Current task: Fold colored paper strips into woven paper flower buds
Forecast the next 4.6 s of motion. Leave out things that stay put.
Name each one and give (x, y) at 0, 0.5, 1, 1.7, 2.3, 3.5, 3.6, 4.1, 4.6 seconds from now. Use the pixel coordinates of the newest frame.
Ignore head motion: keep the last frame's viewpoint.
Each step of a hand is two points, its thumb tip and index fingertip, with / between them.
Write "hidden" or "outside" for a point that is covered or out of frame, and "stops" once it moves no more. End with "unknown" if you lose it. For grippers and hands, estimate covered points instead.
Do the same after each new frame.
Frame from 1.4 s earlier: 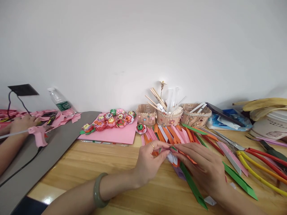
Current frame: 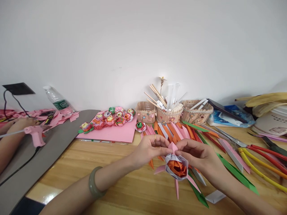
pink, white and orange paper flower bud: (176, 165) (174, 165) (174, 159) (172, 159) (175, 152) (169, 149) (169, 150) (170, 149) (168, 148)
left hand: (177, 152)/(172, 150) (175, 151)/(171, 151) (173, 149)/(170, 146) (172, 147)/(167, 148) (177, 160)/(176, 145) (181, 163)/(174, 144) (180, 162)/(175, 143) (169, 144)/(173, 142) (167, 140)/(168, 144)
right hand: (174, 150)/(173, 153) (174, 151)/(175, 156) (176, 150)/(175, 152) (175, 151)/(174, 155) (184, 147)/(180, 143) (172, 149)/(177, 158) (173, 150)/(178, 157) (171, 150)/(175, 157) (169, 152)/(177, 159)

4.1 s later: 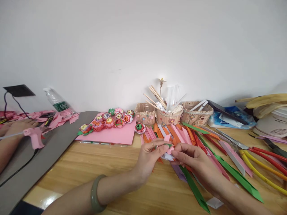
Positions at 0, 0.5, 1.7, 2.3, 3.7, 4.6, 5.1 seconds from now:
pink, white and orange paper flower bud: (169, 152) (168, 150) (167, 151) (169, 149) (168, 146) (173, 153) (176, 158)
left hand: (169, 146)/(172, 144) (167, 142)/(167, 147) (165, 140)/(169, 144) (173, 152)/(168, 140) (164, 139)/(163, 140) (168, 146)/(171, 142) (173, 153)/(176, 148)
right hand: (171, 152)/(175, 159) (168, 154)/(177, 161) (169, 154)/(178, 164) (175, 148)/(180, 158) (186, 143)/(192, 158) (179, 150)/(170, 142) (180, 153)/(176, 149)

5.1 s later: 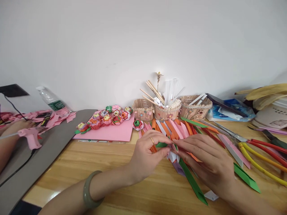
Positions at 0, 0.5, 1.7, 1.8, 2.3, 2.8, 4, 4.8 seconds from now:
pink, white and orange paper flower bud: (173, 153) (175, 156) (173, 161) (172, 160) (174, 158) (173, 159) (165, 148) (164, 145)
left hand: (171, 149)/(174, 143) (172, 150)/(170, 149) (174, 152)/(170, 148) (174, 152)/(171, 151) (174, 148)/(171, 150) (170, 148)/(166, 146) (164, 136)/(163, 139) (159, 132)/(158, 136)
right hand: (177, 148)/(173, 144) (178, 149)/(177, 144) (174, 148)/(175, 153) (175, 149)/(174, 153) (177, 146)/(173, 147) (179, 150)/(175, 152) (168, 147)/(174, 160) (164, 150)/(170, 158)

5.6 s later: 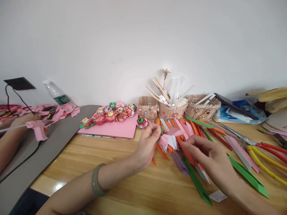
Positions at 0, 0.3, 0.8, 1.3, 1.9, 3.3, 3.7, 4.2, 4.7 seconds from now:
pink, white and orange paper flower bud: (168, 141) (171, 146) (178, 151) (180, 152) (180, 154) (181, 171) (176, 172) (174, 168) (173, 165)
left hand: (164, 127)/(163, 132) (167, 130)/(166, 135) (177, 145)/(178, 137) (176, 147)/(180, 144) (175, 146)/(178, 145) (180, 161)/(173, 160) (178, 158)/(173, 156) (172, 152)/(173, 156) (172, 153)/(168, 155)
right hand: (180, 141)/(185, 154) (185, 138)/(181, 129) (184, 147)/(177, 141) (186, 149)/(181, 144) (185, 149)/(181, 145) (178, 158)/(182, 159) (175, 156)/(175, 159) (176, 155)/(173, 154) (176, 155)/(172, 157)

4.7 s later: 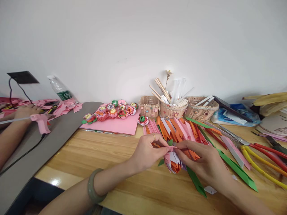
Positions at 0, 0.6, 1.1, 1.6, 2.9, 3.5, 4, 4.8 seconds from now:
pink, white and orange paper flower bud: (173, 159) (172, 149) (172, 148) (167, 145) (165, 144) (170, 157) (171, 154) (176, 151)
left hand: (173, 148)/(169, 150) (168, 140)/(165, 140) (168, 142)/(169, 142) (164, 139)/(163, 140) (162, 133)/(160, 135) (170, 140)/(167, 141) (169, 143)/(168, 139) (170, 148)/(178, 146)
right hand: (176, 150)/(172, 152) (182, 145)/(179, 140) (173, 146)/(175, 155) (167, 153)/(175, 161) (168, 153)/(176, 164) (175, 146)/(171, 148) (177, 151)/(173, 147) (184, 151)/(175, 145)

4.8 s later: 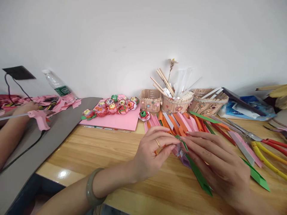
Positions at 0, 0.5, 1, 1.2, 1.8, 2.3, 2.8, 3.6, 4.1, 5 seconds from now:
pink, white and orange paper flower bud: (180, 149) (179, 153) (181, 156) (180, 162) (179, 168) (181, 165) (177, 162) (179, 155) (175, 143) (174, 144)
left hand: (173, 145)/(183, 144) (177, 149)/(181, 148) (180, 152)/(177, 152) (180, 151)/(174, 151) (184, 155)/(175, 147) (181, 152)/(176, 149) (179, 149)/(172, 149) (179, 145)/(180, 141) (173, 140)/(173, 137) (173, 139)/(170, 136)
right hand: (189, 149)/(179, 142) (188, 151)/(178, 146) (184, 152)/(183, 151) (183, 154)/(183, 157) (180, 150)/(180, 156) (185, 152)/(182, 151) (178, 150)/(179, 154) (186, 146)/(183, 150) (178, 146)/(179, 153) (177, 147)/(183, 157)

